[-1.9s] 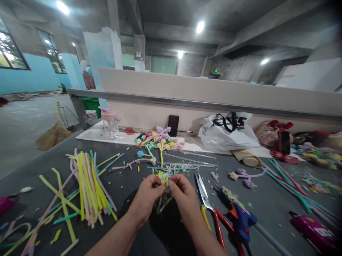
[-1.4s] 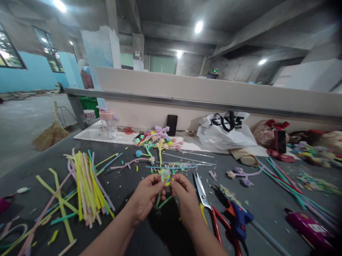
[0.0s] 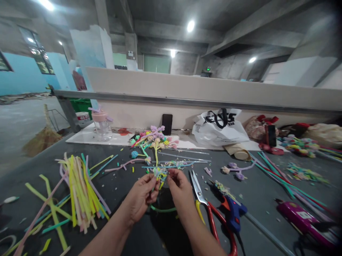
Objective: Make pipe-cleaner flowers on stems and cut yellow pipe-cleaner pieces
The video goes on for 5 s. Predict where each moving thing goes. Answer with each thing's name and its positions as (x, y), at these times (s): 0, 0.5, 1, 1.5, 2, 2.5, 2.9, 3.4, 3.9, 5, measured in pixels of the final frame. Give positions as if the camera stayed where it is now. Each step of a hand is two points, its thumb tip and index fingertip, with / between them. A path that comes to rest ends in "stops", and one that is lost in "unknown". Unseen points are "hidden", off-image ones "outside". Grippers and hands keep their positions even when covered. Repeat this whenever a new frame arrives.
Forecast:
pipe-cleaner flower on green stem: (154, 189) (156, 190) (156, 189) (150, 198) (151, 195) (150, 197) (149, 195) (150, 202) (149, 200) (149, 192)
blue hot glue gun: (232, 208) (232, 208) (232, 208) (232, 208) (232, 208) (232, 208) (232, 208) (237, 210) (233, 199) hidden
left hand: (158, 178)/(157, 183) (161, 181)/(158, 190) (160, 182)/(158, 183) (154, 178)/(152, 186) (157, 179)/(156, 179) (156, 179)/(157, 182) (154, 180)/(152, 182) (151, 179)/(149, 182) (155, 178)/(155, 182) (153, 172)/(154, 178)
right hand: (168, 176)/(168, 173) (162, 181)/(163, 182) (162, 182)/(164, 183) (165, 179)/(167, 182) (168, 179)/(167, 173) (170, 182)/(165, 174) (138, 244)/(123, 228) (247, 216)/(247, 223) (232, 207)/(234, 215) unknown

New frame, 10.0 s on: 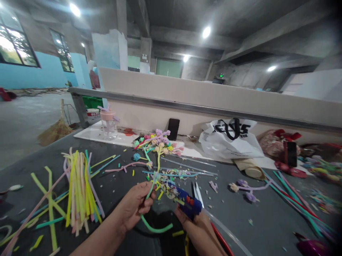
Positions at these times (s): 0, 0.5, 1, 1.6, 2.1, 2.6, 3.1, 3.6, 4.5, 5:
pipe-cleaner flower on green stem: (146, 201) (146, 204) (146, 202) (146, 202) (147, 202) (142, 206) (142, 212) (141, 215) (139, 214) (139, 216)
blue hot glue gun: (186, 201) (188, 204) (187, 205) (185, 204) (184, 203) (185, 204) (186, 204) (188, 205) (197, 204) (198, 199)
left hand: (155, 185)/(154, 190) (156, 186)/(152, 192) (151, 189)/(150, 199) (149, 189)/(151, 198) (152, 189)/(153, 197) (155, 187)/(152, 190) (155, 189)/(153, 192) (153, 191)/(151, 193) (150, 188)/(150, 190) (152, 188)/(150, 192)

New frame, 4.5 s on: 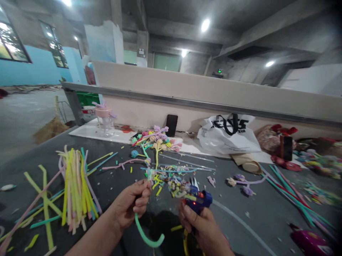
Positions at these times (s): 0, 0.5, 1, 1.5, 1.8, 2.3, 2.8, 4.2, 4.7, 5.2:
pipe-cleaner flower on green stem: (137, 210) (137, 213) (137, 214) (137, 215) (136, 214) (143, 197) (144, 195) (142, 213) (139, 196) (140, 197)
blue hot glue gun: (196, 198) (198, 194) (196, 193) (192, 195) (189, 196) (191, 197) (193, 196) (235, 211) (240, 218) (241, 217)
left hand: (148, 184)/(148, 187) (149, 184)/(148, 188) (151, 184)/(149, 189) (151, 187)/(150, 189) (152, 189)/(150, 189) (152, 184)/(149, 193) (149, 184)/(148, 193) (156, 191)/(153, 195) (147, 181)/(147, 185) (150, 183)/(151, 189)
right hand: (184, 207)/(183, 218) (187, 203)/(183, 210) (185, 203)/(184, 212) (178, 204)/(183, 221) (175, 205)/(181, 221) (176, 207)/(176, 208) (178, 205)/(176, 206) (240, 207)/(235, 210) (246, 234)/(255, 248) (174, 192)/(172, 193)

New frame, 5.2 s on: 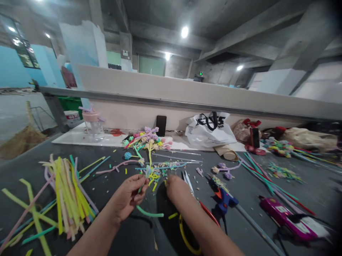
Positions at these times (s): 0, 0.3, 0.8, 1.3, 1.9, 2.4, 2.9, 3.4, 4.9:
pipe-cleaner flower on green stem: (139, 192) (143, 194) (144, 195) (146, 197) (149, 195) (150, 198) (149, 200) stops
short yellow pipe-cleaner piece: (167, 183) (167, 179) (167, 173) (165, 175) (157, 180) (161, 180) (159, 182) stops
left hand: (147, 179)/(148, 183) (149, 179)/(149, 184) (150, 180)/(151, 185) (152, 182)/(153, 186) (154, 183)/(153, 184) (156, 188)/(155, 190) (157, 189)/(157, 192) (159, 186)/(154, 192) (156, 183)/(151, 191)
right hand: (169, 185)/(167, 186) (166, 183)/(163, 184) (166, 180)/(163, 174) (166, 175)/(165, 182) (159, 184)/(160, 186) (165, 178)/(166, 180) (163, 179)/(163, 181) (163, 180)/(163, 182) (161, 181)/(162, 182)

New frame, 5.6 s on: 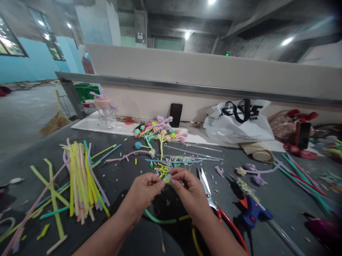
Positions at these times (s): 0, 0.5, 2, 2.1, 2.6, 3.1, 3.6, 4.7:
pipe-cleaner flower on green stem: (154, 197) (156, 192) (153, 185) (153, 185) (151, 184) (155, 188) (157, 190) (160, 193)
short yellow pipe-cleaner piece: (167, 181) (167, 180) (170, 180) (170, 179) (168, 179) (174, 186) hidden hidden
short yellow pipe-cleaner piece: (184, 218) (184, 218) (184, 218) (184, 218) (187, 202) (189, 185) (173, 184) (171, 186)
left hand: (166, 182)/(162, 187) (164, 182)/(162, 188) (161, 181)/(161, 186) (160, 181)/(160, 185) (159, 180)/(160, 184) (163, 185)/(164, 190) (163, 187)/(165, 191) (165, 191)/(167, 193)
right hand: (173, 181)/(172, 181) (174, 180)/(174, 181) (179, 171)/(177, 173) (183, 172)/(181, 173) (188, 216)/(184, 220) (188, 178)/(190, 177) (179, 180)/(181, 183) (177, 181)/(179, 185)

